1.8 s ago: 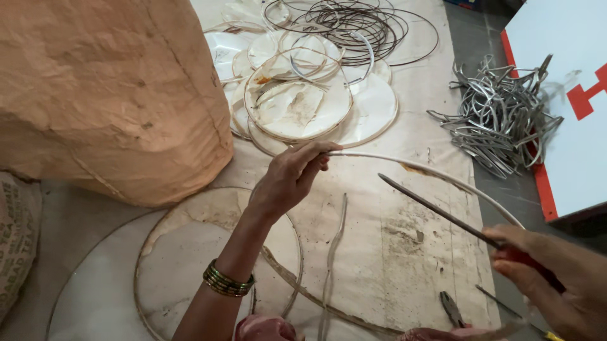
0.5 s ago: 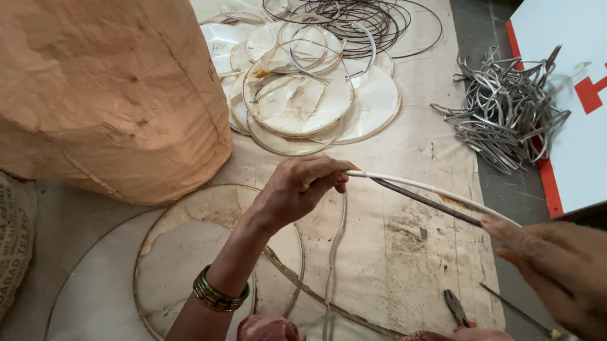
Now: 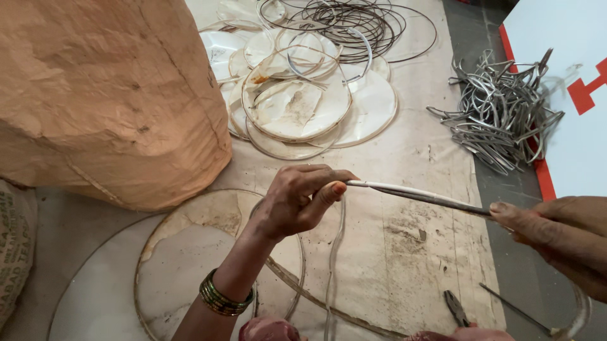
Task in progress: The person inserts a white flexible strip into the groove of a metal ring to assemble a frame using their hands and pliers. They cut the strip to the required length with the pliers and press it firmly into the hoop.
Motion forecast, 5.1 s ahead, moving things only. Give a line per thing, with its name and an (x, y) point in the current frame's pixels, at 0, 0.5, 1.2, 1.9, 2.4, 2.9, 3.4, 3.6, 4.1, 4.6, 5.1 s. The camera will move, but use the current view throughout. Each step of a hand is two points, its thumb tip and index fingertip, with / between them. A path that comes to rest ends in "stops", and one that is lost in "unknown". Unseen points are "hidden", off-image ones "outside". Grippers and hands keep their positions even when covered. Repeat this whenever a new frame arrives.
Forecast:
large metal hoop with white strip: (417, 262) (421, 270) (417, 269) (414, 269) (420, 277) (432, 286) (415, 283) (446, 290) (386, 224) (407, 237) (417, 234)
long red-handled screwdriver: (472, 209) (476, 225) (472, 232) (475, 233) (477, 238) (482, 238) (465, 251) (544, 187) (498, 236) (488, 224) (480, 232)
left hand: (345, 185)/(353, 179) (345, 200)/(350, 195) (352, 186)/(353, 188) (354, 187)/(353, 190) (360, 194)/(358, 196) (363, 207)/(362, 209) (382, 221)/(374, 232) (379, 199)/(377, 206) (346, 164)/(350, 148) (311, 169)/(332, 142) (337, 170)/(348, 157)
right hand: (523, 244)/(491, 211) (524, 274)/(495, 237) (521, 277)/(500, 237) (517, 274)/(494, 235) (521, 267)/(502, 244) (538, 279)/(501, 232) (534, 262)/(504, 230) (547, 262)/(520, 233) (549, 277)/(532, 246) (526, 261)/(513, 222) (520, 252)/(529, 274)

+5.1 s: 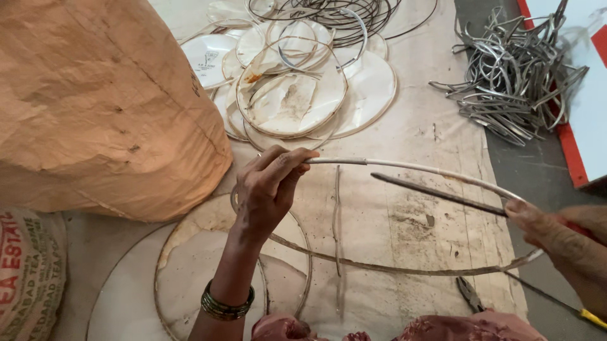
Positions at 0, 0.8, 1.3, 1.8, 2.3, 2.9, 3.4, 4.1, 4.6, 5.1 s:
large metal hoop with white strip: (389, 217) (395, 217) (396, 223) (394, 220) (393, 222) (406, 239) (409, 248) (415, 255) (406, 245) (409, 250)
long red-handled screwdriver: (482, 207) (488, 200) (509, 197) (487, 195) (480, 189) (499, 198) (510, 201) (508, 215) (490, 216) (496, 217)
left hand: (306, 161)/(313, 147) (318, 167)/(322, 153) (308, 169)/(317, 156) (307, 167)/(314, 151) (307, 169)/(315, 153) (321, 181)/(326, 171) (329, 186)/(335, 173) (327, 196)/(334, 183) (314, 187)/(320, 176) (320, 195)/(325, 181)
right hand: (524, 224)/(538, 246) (527, 201)/(528, 220) (542, 203)/(537, 211) (511, 229)/(492, 193) (517, 200)/(536, 201) (558, 225)/(511, 191) (568, 233)/(521, 189) (554, 250)/(512, 203) (540, 240)/(503, 204) (546, 251)/(511, 205)

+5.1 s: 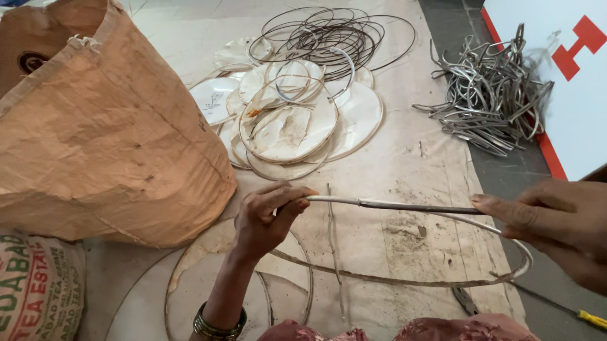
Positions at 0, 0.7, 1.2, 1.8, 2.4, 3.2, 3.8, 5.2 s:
large metal hoop with white strip: (384, 242) (383, 249) (378, 255) (386, 244) (386, 246) (384, 218) (364, 309) (394, 319)
long red-handled screwdriver: (462, 210) (454, 204) (430, 216) (458, 229) (444, 225) (404, 196) outside (431, 292)
left hand: (306, 200)/(310, 188) (302, 208)/(306, 197) (328, 212)/(330, 205) (298, 195)/(305, 184) (298, 197)/(303, 187) (315, 174)/(316, 163) (315, 326)/(296, 288) (317, 278)/(289, 268)
right hand: (506, 236)/(472, 198) (503, 225)/(463, 197) (437, 239)/(416, 215) (501, 260)/(478, 223) (493, 261)/(464, 223) (431, 219)/(419, 200) outside/(468, 325) (475, 317)/(476, 311)

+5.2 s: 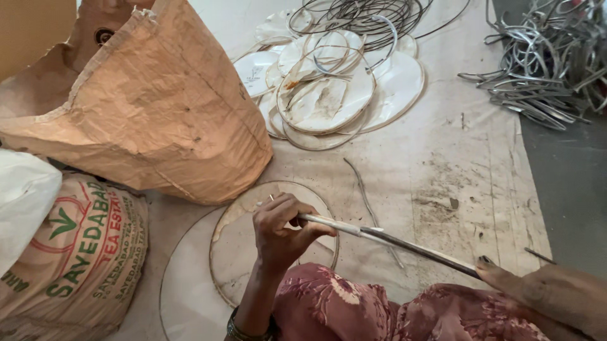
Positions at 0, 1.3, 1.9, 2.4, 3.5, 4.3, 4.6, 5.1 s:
large metal hoop with white strip: (408, 270) (406, 261) (422, 221) (424, 222) (425, 235) (421, 215) (418, 216) (417, 212)
long red-handled screwdriver: (465, 269) (472, 267) (464, 250) (497, 246) (483, 207) (483, 209) (465, 202) (468, 198)
left hand: (338, 227)/(313, 217) (340, 229)/(318, 213) (354, 190)/(332, 184) (345, 186)/(330, 183) (346, 192)/(332, 188) (333, 171)/(328, 167) (331, 169)/(327, 167) (339, 167)/(334, 167)
right hand: (511, 297)/(515, 293) (515, 276)/(535, 299) (510, 263)/(493, 228) (548, 265)/(544, 263) (518, 222)/(489, 197) (517, 231)/(503, 199) (501, 243)/(486, 196) (505, 236)/(489, 198)

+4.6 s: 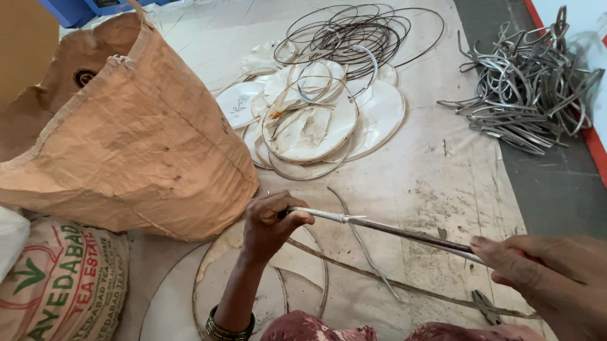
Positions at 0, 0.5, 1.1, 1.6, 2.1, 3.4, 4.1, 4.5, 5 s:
large metal hoop with white strip: (403, 262) (402, 260) (386, 230) (408, 266) (408, 275) (402, 251) (411, 267) (404, 249) (400, 244)
long red-handled screwdriver: (451, 245) (453, 240) (429, 208) (465, 221) (458, 239) (439, 230) (455, 221) (443, 220) (463, 211)
left hand: (312, 214)/(308, 210) (319, 213)/(314, 212) (322, 185)/(309, 191) (326, 206)/(319, 205) (326, 211)/(316, 207) (317, 194)/(309, 194) (326, 208)/(315, 205) (323, 198)/(312, 199) (333, 200)/(321, 201)
right hand: (490, 289)/(471, 240) (494, 281)/(474, 242) (460, 247)/(441, 209) (522, 252)/(479, 213) (499, 268)/(477, 239) (507, 270)/(465, 235) (506, 246)/(471, 219) (482, 250)/(451, 215) (536, 239)/(479, 200)

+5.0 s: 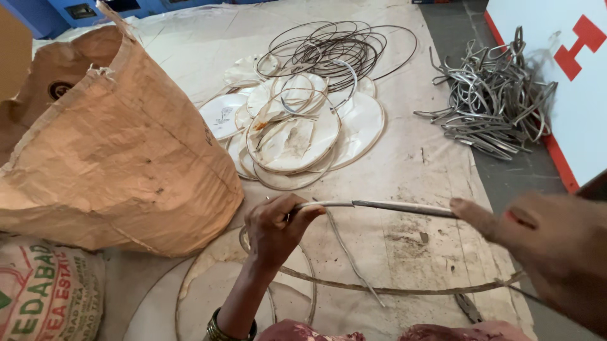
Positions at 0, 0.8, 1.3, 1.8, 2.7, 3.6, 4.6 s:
large metal hoop with white strip: (389, 246) (402, 271) (401, 273) (398, 275) (396, 281) (387, 232) (408, 274)
long red-handled screwdriver: (446, 213) (443, 237) (439, 241) (433, 245) (436, 251) (414, 200) (443, 208)
left hand: (324, 206)/(311, 207) (326, 224)/(308, 222) (327, 224)/(306, 221) (324, 223)/(303, 219) (328, 227)/(311, 218) (323, 182)/(307, 186) (334, 201)/(321, 196)
right hand: (513, 237)/(460, 202) (510, 261)/(454, 224) (494, 258)/(445, 229) (472, 266)/(440, 236) (476, 273)/(451, 250) (431, 224)/(414, 189) (478, 227)/(441, 196)

